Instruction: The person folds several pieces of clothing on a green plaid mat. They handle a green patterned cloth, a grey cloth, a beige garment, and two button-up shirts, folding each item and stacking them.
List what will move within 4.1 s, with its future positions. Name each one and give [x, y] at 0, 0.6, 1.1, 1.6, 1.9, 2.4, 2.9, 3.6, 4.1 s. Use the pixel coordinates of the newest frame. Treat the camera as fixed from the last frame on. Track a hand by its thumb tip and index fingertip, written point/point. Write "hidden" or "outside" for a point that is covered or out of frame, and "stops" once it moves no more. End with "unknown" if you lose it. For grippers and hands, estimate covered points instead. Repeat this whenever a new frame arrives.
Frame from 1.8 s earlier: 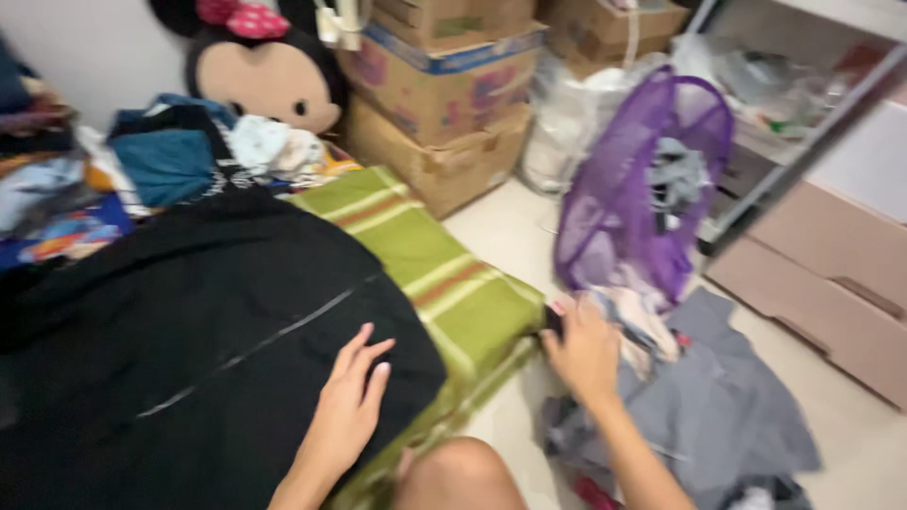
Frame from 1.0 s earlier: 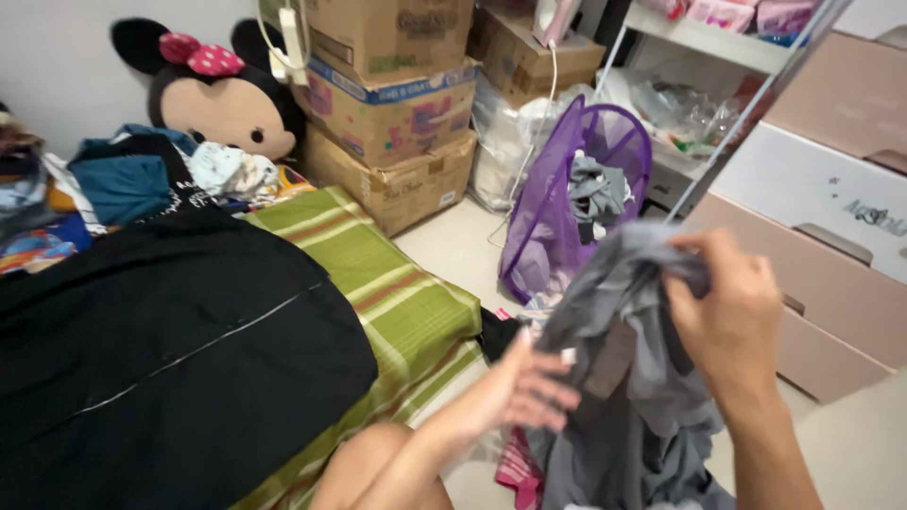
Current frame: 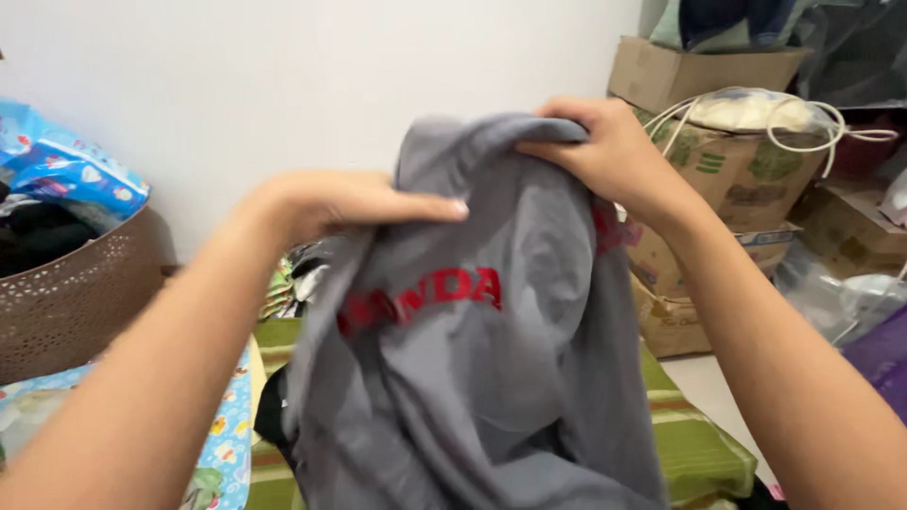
grey button-up shirt with red Honda logo: [475, 333] [439, 391] [471, 377] [433, 404] [438, 410] [466, 393] [477, 378] [484, 377] [563, 335]
left hand: [450, 215]/[443, 210] [458, 231]/[466, 253] [505, 252]/[518, 266] [392, 294]/[392, 297] [429, 329]/[424, 289] [404, 296]/[417, 308] [453, 238]/[472, 244] [456, 191]/[485, 201] [456, 332]/[448, 329]
right hand: [532, 152]/[530, 140] [446, 285]/[432, 286] [436, 312]/[430, 317] [621, 218]/[654, 189] [461, 312]/[476, 314] [497, 286]/[493, 286] [403, 357]/[390, 359] [482, 277]/[503, 194] [613, 93]/[595, 112]

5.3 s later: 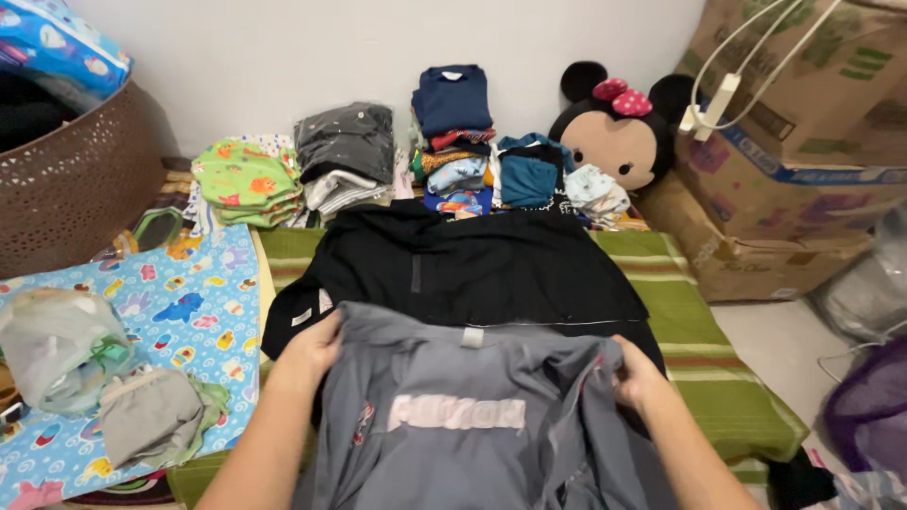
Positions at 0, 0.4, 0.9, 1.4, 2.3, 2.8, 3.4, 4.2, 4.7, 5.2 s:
grey button-up shirt with red Honda logo: [475, 432] [468, 440] [476, 450] [484, 458] [482, 452] [482, 452] [478, 463] [468, 458] [473, 472] [473, 486]
left hand: [356, 311]/[347, 306] [408, 364]/[376, 347] [464, 367]/[460, 364] [446, 352]/[418, 340] [486, 342]/[478, 338] [476, 335]/[463, 311] [468, 372]/[463, 366] [463, 335]/[463, 326] [467, 405]/[460, 394] [455, 408]/[456, 398]
right hand: [600, 330]/[589, 339] [514, 386]/[523, 376] [512, 383]/[511, 381] [553, 338]/[569, 332] [506, 348]/[509, 336] [509, 351]/[511, 328] [528, 344]/[533, 338] [471, 344]/[470, 331] [520, 361]/[529, 334] [499, 387]/[509, 380]

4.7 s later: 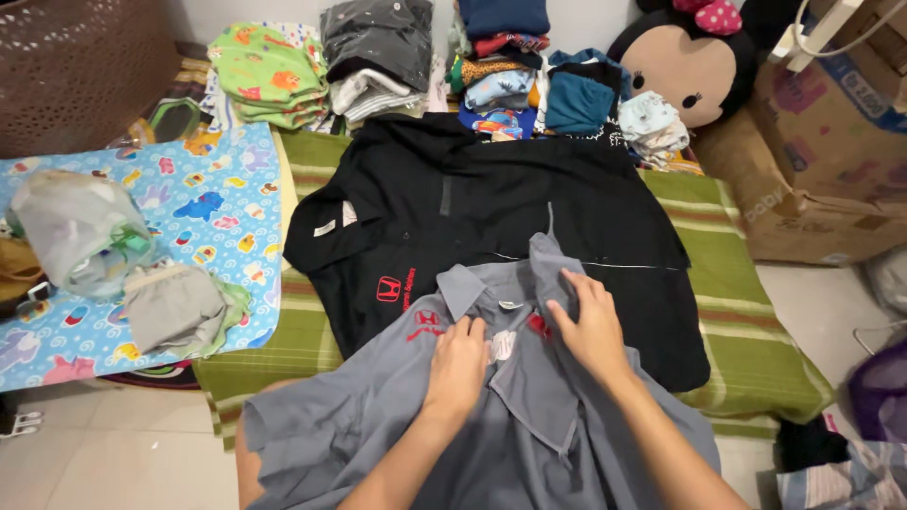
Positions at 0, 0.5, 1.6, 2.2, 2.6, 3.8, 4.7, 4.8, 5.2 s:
grey button-up shirt with red Honda logo: [489, 411] [486, 423] [497, 419] [494, 422] [496, 425] [491, 403] [495, 380] [500, 369] [502, 386]
left hand: [488, 345]/[481, 333] [473, 347]/[474, 337] [509, 345]/[502, 343] [500, 347]/[499, 348] [504, 347]/[502, 348] [489, 357]/[486, 355] [436, 278]/[431, 280] [418, 276]/[420, 277] [437, 269]/[435, 261]
right hand: [549, 306]/[562, 279] [524, 330]/[534, 325] [525, 349]/[521, 342] [511, 359]/[515, 355] [512, 361]/[515, 348] [508, 364]/[506, 349] [553, 271]/[564, 265] [586, 261]/[581, 260] [571, 280]/[572, 291]

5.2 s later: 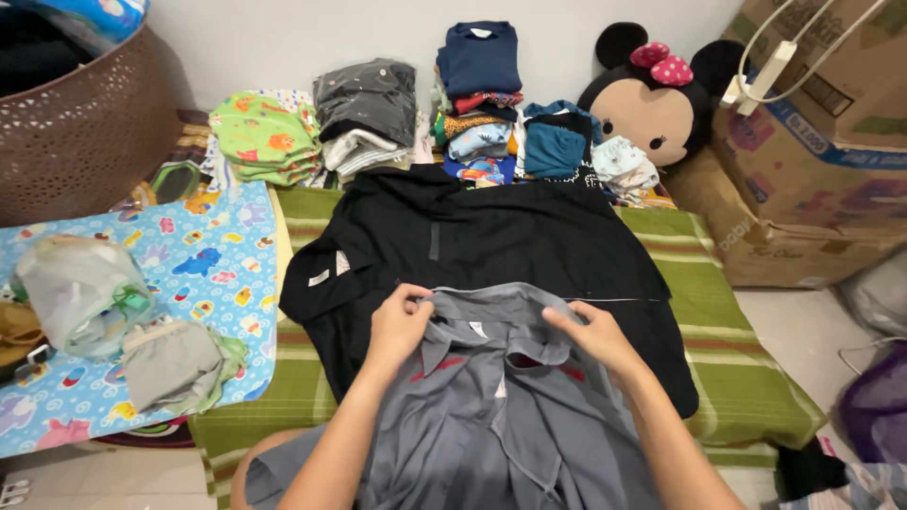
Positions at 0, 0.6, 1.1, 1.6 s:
grey button-up shirt with red Honda logo: [493, 422] [481, 417] [514, 385] [650, 379]
left hand: [426, 308]/[423, 300] [407, 314]/[406, 320] [400, 242]/[412, 244] [472, 166]/[487, 118]
right hand: [555, 314]/[558, 324] [561, 323]/[562, 318] [658, 248]/[660, 238] outside

